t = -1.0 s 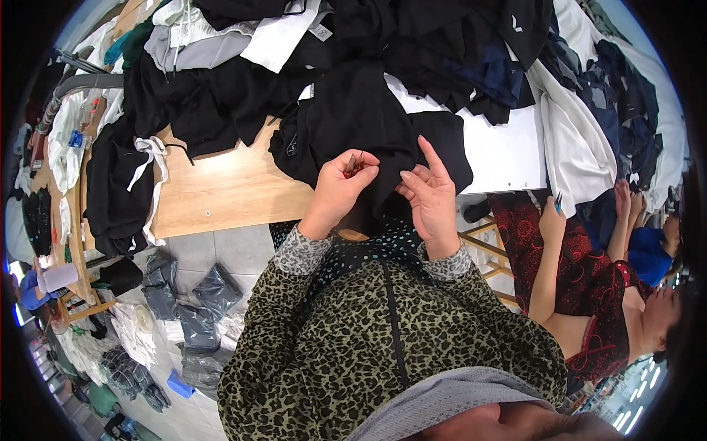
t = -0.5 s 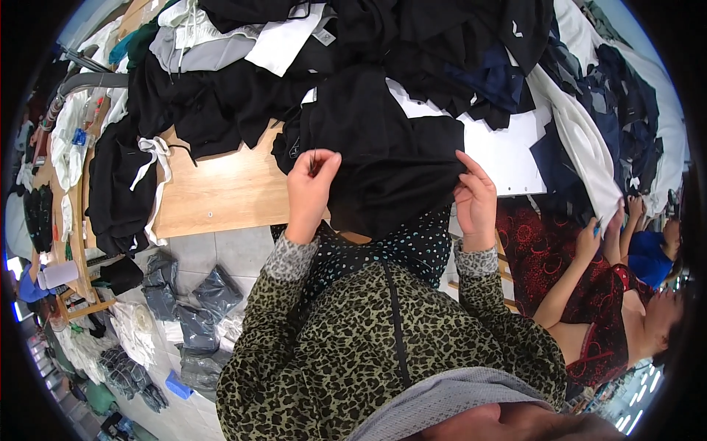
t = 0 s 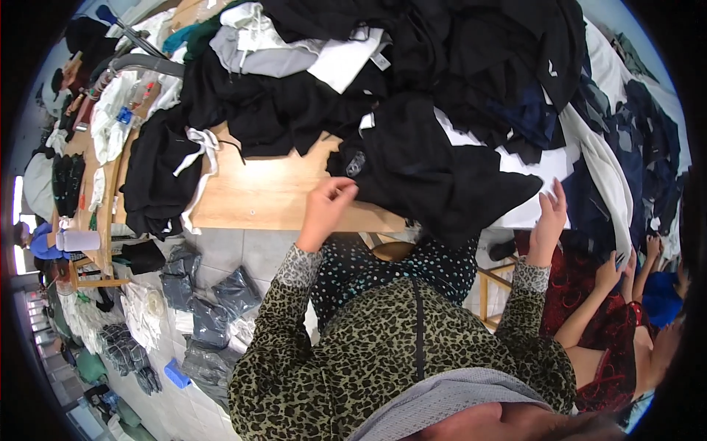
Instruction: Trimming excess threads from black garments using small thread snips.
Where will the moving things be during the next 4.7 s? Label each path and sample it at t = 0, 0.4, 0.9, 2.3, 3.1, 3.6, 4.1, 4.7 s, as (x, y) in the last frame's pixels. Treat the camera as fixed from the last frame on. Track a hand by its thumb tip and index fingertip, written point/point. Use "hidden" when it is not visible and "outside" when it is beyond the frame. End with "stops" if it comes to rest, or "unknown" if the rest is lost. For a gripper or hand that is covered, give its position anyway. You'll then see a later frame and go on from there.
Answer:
black shorts: (425, 171) (425, 168) (432, 194) (401, 195) (412, 202) (411, 197) (411, 206) (410, 209)
small thread snips: (335, 192) (336, 150) (377, 183) (257, 130) (273, 141) hidden hidden hidden
left hand: (354, 190)/(353, 184) (355, 154)/(351, 152) (383, 194)/(378, 178) (299, 139)/(292, 130) (300, 163)/(290, 154) (290, 166)/(283, 158) (295, 204)/(295, 200) (319, 206)/(318, 200)
right hand: (543, 194)/(554, 179) (434, 227)/(439, 199) (406, 141)/(384, 128) (474, 198)/(459, 183) (511, 215)/(508, 199) (515, 195)/(525, 188) (510, 217)/(519, 213) (505, 218)/(513, 214)

